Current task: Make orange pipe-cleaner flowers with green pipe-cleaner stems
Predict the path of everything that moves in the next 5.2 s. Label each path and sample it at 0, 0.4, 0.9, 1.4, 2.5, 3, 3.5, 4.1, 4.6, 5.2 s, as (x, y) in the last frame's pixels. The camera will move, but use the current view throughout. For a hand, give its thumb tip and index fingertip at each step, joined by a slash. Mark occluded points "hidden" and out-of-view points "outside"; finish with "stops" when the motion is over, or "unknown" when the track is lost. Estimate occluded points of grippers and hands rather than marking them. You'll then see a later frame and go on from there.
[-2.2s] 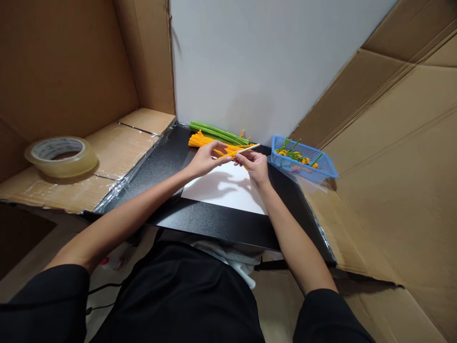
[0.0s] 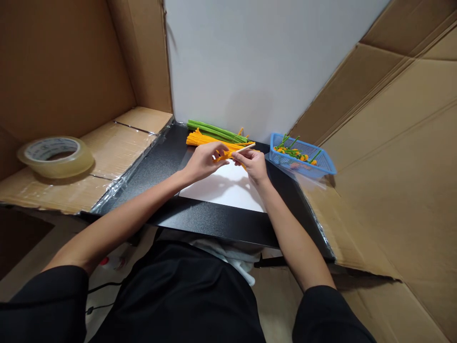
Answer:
left hand: (232, 163)/(228, 153) (231, 158)/(226, 160) (233, 162)/(231, 154) (231, 162)/(225, 166) (225, 162)/(223, 168) (229, 159)/(226, 156) (232, 158)/(224, 160) (230, 164)/(228, 155) (230, 160)/(223, 167) (229, 159)/(222, 159)
right hand: (231, 153)/(233, 155) (232, 158)/(231, 152) (232, 156)/(232, 156) (231, 163)/(231, 154) (231, 164)/(232, 157) (233, 154)/(236, 154) (230, 161)/(235, 156) (231, 155)/(235, 156) (229, 163)/(232, 155) (230, 159)/(234, 155)

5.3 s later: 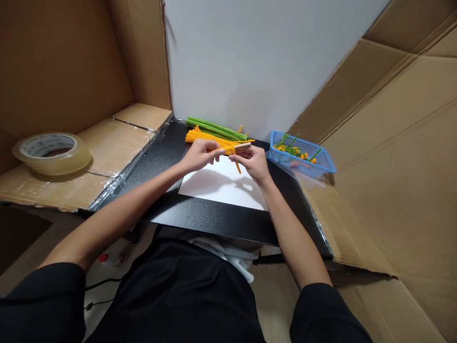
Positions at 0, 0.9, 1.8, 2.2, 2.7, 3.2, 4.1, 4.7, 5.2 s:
left hand: (228, 152)/(221, 158) (227, 159)/(224, 151) (229, 160)/(225, 151) (227, 153)/(222, 156) (228, 156)/(222, 170) (227, 152)/(221, 154) (224, 153)/(220, 151) (222, 150)/(218, 157) (225, 157)/(216, 165)
right hand: (229, 159)/(232, 151) (230, 156)/(233, 152) (231, 154)/(233, 152) (230, 154)/(235, 152) (230, 158)/(229, 152) (233, 151)/(234, 152) (234, 149)/(236, 152) (235, 150)/(235, 151) (230, 160)/(233, 159)

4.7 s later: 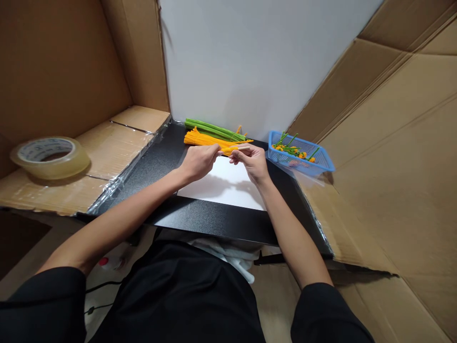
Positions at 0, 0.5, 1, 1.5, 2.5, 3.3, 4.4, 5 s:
thin wooden stick: (228, 149) (226, 157) (222, 161) (225, 155) (223, 165) (222, 166) stops
orange pipe cleaner: (228, 149) (225, 157) (222, 161) (225, 155) (223, 165) (222, 166) stops
left hand: (220, 151)/(216, 158) (223, 158)/(213, 166) (220, 151)/(214, 167) (218, 154)/(217, 152) (214, 162)/(215, 164) (212, 164)/(216, 166) (214, 170)/(213, 172) (213, 170)/(213, 174)
right hand: (232, 151)/(233, 151) (227, 160)/(231, 160) (228, 162)/(231, 168) (230, 159)/(237, 168) (227, 169)/(231, 175) (226, 169)/(224, 167) (224, 170)/(223, 171) (227, 170)/(223, 172)

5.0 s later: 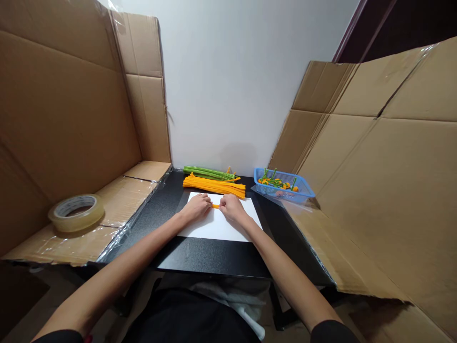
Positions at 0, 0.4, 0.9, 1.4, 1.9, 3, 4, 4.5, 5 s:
orange pipe cleaner: (216, 206) (215, 207) (216, 207) (216, 209) (214, 206) (208, 210) (202, 205) (208, 203) (214, 201)
left hand: (210, 208)/(210, 211) (208, 206)/(210, 208) (208, 214)/(209, 215) (207, 216)/(207, 220) (215, 211)/(217, 200) (214, 211)/(212, 210) (211, 209)/(211, 210) (212, 208)/(210, 207) (202, 203)/(202, 195)
right hand: (222, 207)/(219, 209) (222, 208)/(220, 211) (221, 210)/(219, 213) (221, 212)/(220, 215) (221, 207)/(216, 206) (216, 209)/(218, 217) (215, 203)/(222, 214) (217, 204)/(225, 213) (228, 201)/(234, 211)

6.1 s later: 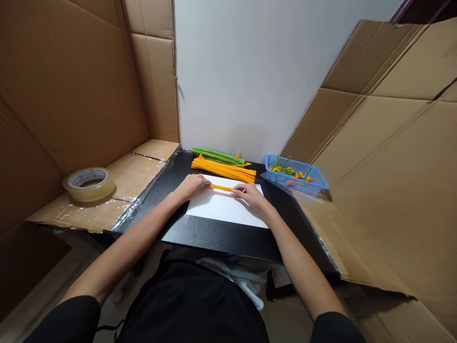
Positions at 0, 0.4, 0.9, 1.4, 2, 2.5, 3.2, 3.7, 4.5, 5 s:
left hand: (210, 186)/(210, 188) (214, 189)/(212, 190) (215, 184)/(214, 183) (216, 182)/(214, 180) (217, 189)/(214, 189) (216, 190)/(214, 193) stops
right hand: (232, 191)/(231, 196) (231, 194)/(228, 195) (232, 190)/(230, 191) (231, 191)/(229, 191) (233, 187)/(231, 188) (233, 187)/(230, 188) (231, 191)/(227, 192) (222, 197)/(221, 197) (226, 194)/(223, 185) (228, 195)/(225, 194)

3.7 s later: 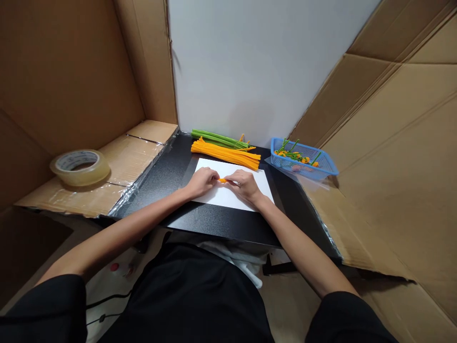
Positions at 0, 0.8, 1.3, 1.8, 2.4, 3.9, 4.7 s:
left hand: (215, 180)/(219, 181) (214, 175)/(215, 176) (215, 178)/(217, 178) (213, 180)/(218, 180) (214, 179)/(218, 181) (221, 177)/(223, 169) (220, 178)/(215, 176)
right hand: (223, 182)/(222, 182) (227, 179)/(225, 169) (230, 180)/(227, 180) (228, 181)/(226, 182) (226, 181)/(224, 184) (229, 176)/(227, 178) (231, 177)/(239, 187)

